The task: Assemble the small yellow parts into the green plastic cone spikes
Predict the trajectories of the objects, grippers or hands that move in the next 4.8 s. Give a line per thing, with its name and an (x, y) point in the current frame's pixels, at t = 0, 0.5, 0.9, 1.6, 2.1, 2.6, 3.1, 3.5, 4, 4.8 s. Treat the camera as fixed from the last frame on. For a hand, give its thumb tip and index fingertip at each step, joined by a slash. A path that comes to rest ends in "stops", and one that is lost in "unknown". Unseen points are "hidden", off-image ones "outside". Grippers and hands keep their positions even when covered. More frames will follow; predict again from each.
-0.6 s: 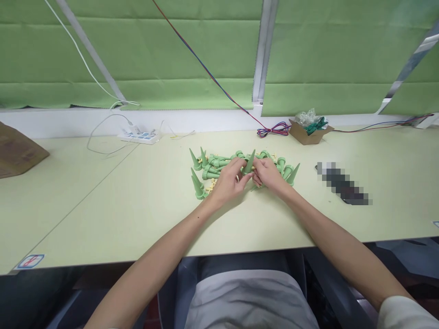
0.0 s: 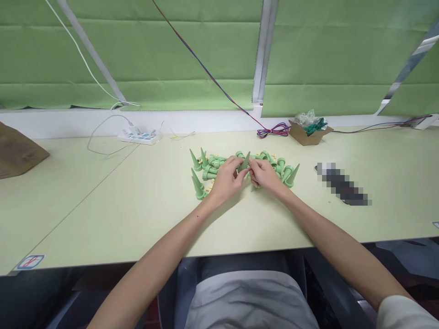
left hand: (248, 169)/(246, 168) (249, 167)/(239, 171) (252, 167)/(251, 174) (249, 160)/(247, 173) (256, 172)/(245, 174) (247, 171)/(249, 166) (246, 167)/(246, 167) (244, 161)/(243, 171) (245, 157)/(247, 171) (249, 163)/(240, 173)

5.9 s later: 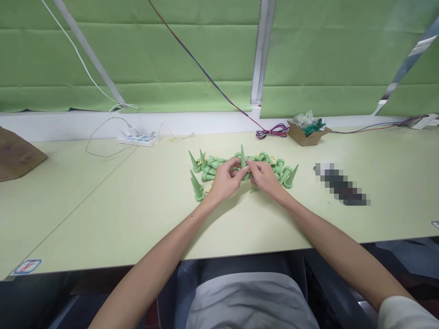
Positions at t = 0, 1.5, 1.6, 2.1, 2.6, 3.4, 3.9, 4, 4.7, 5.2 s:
green plastic cone spike: (244, 162) (243, 165) (243, 165) (244, 166) (245, 168) (250, 174) (250, 175) (250, 175) (247, 168) (249, 163)
left hand: (251, 167)/(246, 170) (241, 157)/(238, 184) (241, 158)/(240, 184) (244, 158)/(242, 183) (247, 160)/(245, 181) (251, 166)/(244, 179) (255, 169)/(243, 177) (254, 169)/(243, 176) (251, 172)/(242, 173) (249, 171)/(245, 168)
right hand: (245, 158)/(256, 176) (248, 159)/(252, 174) (247, 159)/(252, 174) (248, 158)/(253, 173) (248, 158)/(254, 172) (250, 157)/(256, 172) (250, 156)/(256, 173) (250, 156)/(256, 173) (250, 155)/(258, 175) (255, 151)/(258, 171)

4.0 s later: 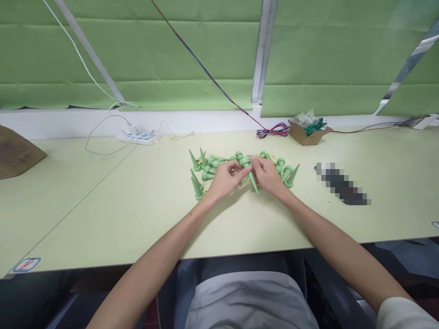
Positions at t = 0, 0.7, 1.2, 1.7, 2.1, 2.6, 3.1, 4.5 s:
green plastic cone spike: (250, 175) (248, 167) (250, 163) (245, 165) (246, 166) (245, 166) (249, 167) (250, 175)
left hand: (255, 168)/(243, 175) (252, 171)/(243, 172) (249, 170)/(245, 168) (246, 160)/(250, 175) (246, 161)/(247, 170) (250, 164)/(243, 170) (251, 173)/(249, 175) (255, 170)/(243, 177)

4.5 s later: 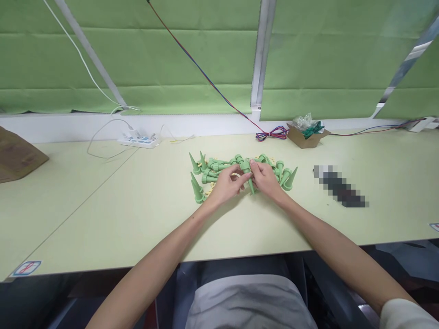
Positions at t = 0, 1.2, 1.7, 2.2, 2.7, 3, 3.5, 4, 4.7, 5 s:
green plastic cone spike: (249, 177) (246, 171) (243, 171) (245, 175) (247, 168) (245, 169) (244, 162) (245, 165) (245, 167) (243, 177)
left hand: (254, 173)/(243, 180) (240, 159)/(243, 187) (242, 164)/(249, 184) (248, 167)/(248, 178) (251, 173)/(246, 181) (251, 170)/(246, 178) (246, 165)/(248, 175) (247, 167)/(248, 183) stops
right hand: (250, 159)/(255, 176) (250, 157)/(256, 173) (248, 163)/(253, 179) (246, 164)/(249, 179) (248, 162)/(253, 179) (246, 163)/(254, 180) (241, 166)/(254, 178) (238, 172)/(252, 184) (235, 173)/(253, 183) (240, 166)/(256, 179)

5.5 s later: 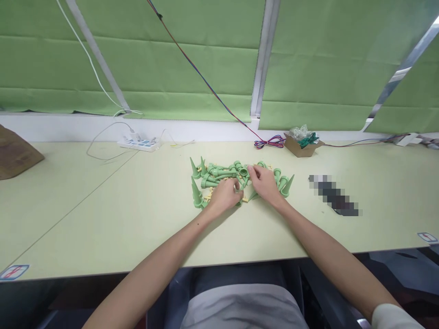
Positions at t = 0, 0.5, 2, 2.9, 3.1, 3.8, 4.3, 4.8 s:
small yellow cap: hidden hidden hidden hidden hidden (240, 177) (242, 175) (247, 170)
left hand: (241, 192)/(239, 192) (234, 176)/(233, 180) (224, 188)/(224, 190) (219, 189)/(224, 189) (222, 186)/(226, 186) (240, 179)/(241, 180) (242, 179)/(243, 173) (247, 194)/(243, 192)
right hand: (248, 166)/(256, 179) (246, 170)/(254, 180) (242, 181)/(243, 187) (242, 182)/(243, 187) (242, 181)/(243, 187) (243, 187)/(240, 182) (244, 177)/(245, 178) (248, 171)/(248, 174)

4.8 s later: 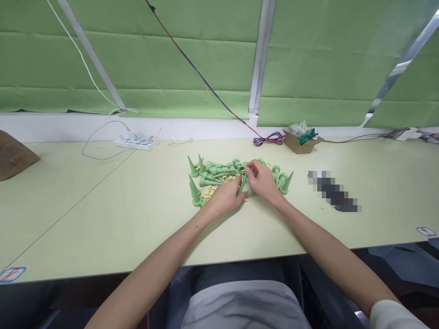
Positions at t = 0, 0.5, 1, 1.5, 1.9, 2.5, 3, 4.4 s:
green plastic cone spike: (242, 186) (240, 182) (230, 173) (227, 170) (226, 168) (227, 168) (227, 169) (230, 170)
small yellow valve: (242, 191) (239, 183) (235, 175) (234, 175) (233, 173) (234, 175) (235, 175) (237, 178)
small yellow cap: (246, 168) (246, 166) (239, 173) stops
left hand: (246, 192)/(241, 190) (242, 185)/(243, 178) (234, 173)/(234, 165) (231, 171)/(229, 164) (229, 169)/(226, 162) (230, 170)/(227, 163) (231, 170)/(227, 164) (234, 172)/(232, 166)
right hand: (246, 169)/(247, 171) (247, 167)/(245, 171) (240, 174)/(240, 178) (240, 175)/(240, 178) (241, 176)/(239, 179) (240, 177)/(239, 180) (240, 174)/(238, 178) (237, 174)/(239, 180)

